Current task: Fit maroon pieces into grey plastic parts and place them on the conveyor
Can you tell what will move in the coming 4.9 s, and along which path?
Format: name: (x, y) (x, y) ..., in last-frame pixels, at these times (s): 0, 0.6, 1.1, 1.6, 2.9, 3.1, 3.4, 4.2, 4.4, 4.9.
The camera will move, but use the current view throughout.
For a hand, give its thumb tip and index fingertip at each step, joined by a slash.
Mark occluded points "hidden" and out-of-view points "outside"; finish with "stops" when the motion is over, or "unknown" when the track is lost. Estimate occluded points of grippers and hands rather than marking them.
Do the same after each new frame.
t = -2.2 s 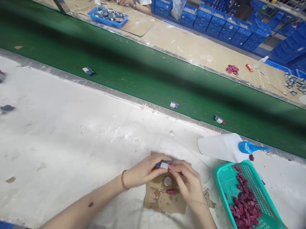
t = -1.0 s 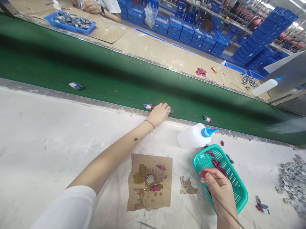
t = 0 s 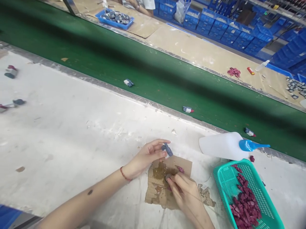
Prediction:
grey plastic part: (167, 150) (166, 154) (167, 157) (171, 157) (161, 102) stops
grey plastic part: (129, 83) (129, 83) (129, 83) (129, 83) (178, 102) (182, 110) (185, 148) (171, 149) (172, 152) (173, 162)
maroon piece: (168, 179) (176, 160) (172, 158) (179, 160) (172, 109) (171, 103) stops
maroon piece: hidden hidden hidden hidden hidden (246, 203) (213, 181) (171, 179) (172, 178) (182, 170)
left hand: (169, 153)/(170, 144) (171, 160)/(173, 152) (172, 163)/(174, 154) (173, 162)/(173, 154) (174, 102)/(172, 104) (176, 107)/(174, 113) (178, 149)/(176, 146) (173, 157)/(173, 147) (173, 157)/(174, 152) (172, 165)/(175, 166)
right hand: (169, 178)/(172, 193) (180, 157)/(180, 163) (175, 158)/(175, 163) (182, 162)/(178, 161) (238, 201)/(233, 205) (244, 198)/(237, 197) (215, 179)/(206, 173) (175, 181)/(166, 183) (174, 181)/(166, 184) (185, 172)/(180, 171)

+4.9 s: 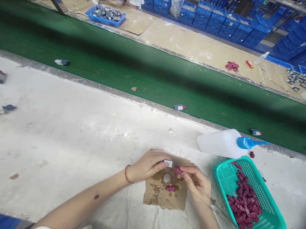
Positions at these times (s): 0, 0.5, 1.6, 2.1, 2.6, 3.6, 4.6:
grey plastic part: (168, 163) (169, 166) (169, 101) stops
grey plastic part: (62, 62) (62, 62) (62, 62) (102, 73) (121, 97) (167, 151) (172, 162)
maroon piece: (178, 170) (176, 168) (178, 102) stops
maroon piece: hidden hidden hidden hidden hidden (173, 179) (182, 170)
left hand: (168, 165)/(173, 165) (170, 167)/(171, 169) (156, 97)/(158, 93) (103, 80)/(104, 74) unknown
right hand: (182, 172)/(178, 171) (180, 169)/(175, 170) (190, 162)/(185, 159) (191, 164)/(183, 165) (244, 189)/(236, 184) (174, 177)/(174, 185) (185, 170)/(185, 171)

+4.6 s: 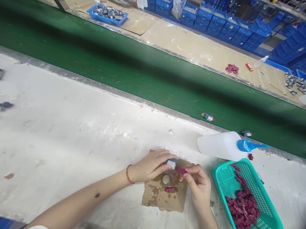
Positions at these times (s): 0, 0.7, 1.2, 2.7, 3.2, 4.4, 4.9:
grey plastic part: (172, 163) (173, 168) (174, 107) (248, 125) stops
maroon piece: (182, 171) (177, 171) (179, 103) (251, 124) stops
left hand: (170, 166)/(178, 161) (174, 172)/(180, 168) (174, 113)/(177, 107) (159, 120)/(167, 119) (159, 119)/(171, 119) (156, 120)/(167, 118) (157, 119)/(166, 119)
right hand: (185, 171)/(185, 173) (180, 171)/(177, 173) (193, 164)/(188, 161) (170, 137)/(170, 137) (172, 135)/(173, 144) (171, 137)/(171, 136) (171, 137)/(169, 137)

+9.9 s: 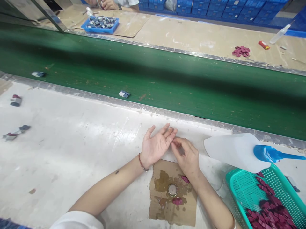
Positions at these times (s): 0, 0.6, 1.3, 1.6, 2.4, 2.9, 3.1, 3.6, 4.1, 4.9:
left hand: (156, 126)/(168, 122) (156, 127)/(168, 123) (156, 126)/(166, 124) (158, 127)/(168, 126) (163, 137)/(174, 134) (154, 125)/(162, 125) (155, 125)/(163, 126) (157, 127)/(166, 128) (161, 139)/(172, 136) (168, 151)/(176, 142)

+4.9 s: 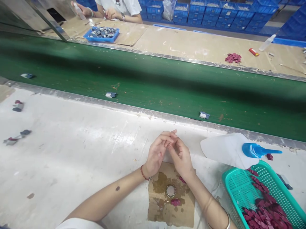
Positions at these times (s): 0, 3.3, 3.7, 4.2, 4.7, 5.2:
grey plastic part: (204, 115) (145, 218) (162, 165) (159, 165) (164, 170) (162, 169)
maroon piece: hidden hidden (168, 193) (184, 179) (175, 171) (171, 172)
left hand: (165, 151)/(172, 142) (157, 208)/(161, 200) (168, 168)/(167, 161) (166, 168)/(170, 166) (167, 173)/(173, 169) (166, 172)/(167, 171)
right hand: (169, 144)/(169, 147) (171, 192)/(168, 195) (171, 193)/(167, 197) (186, 172)/(183, 177) (176, 167)/(173, 169) (174, 170)/(170, 171)

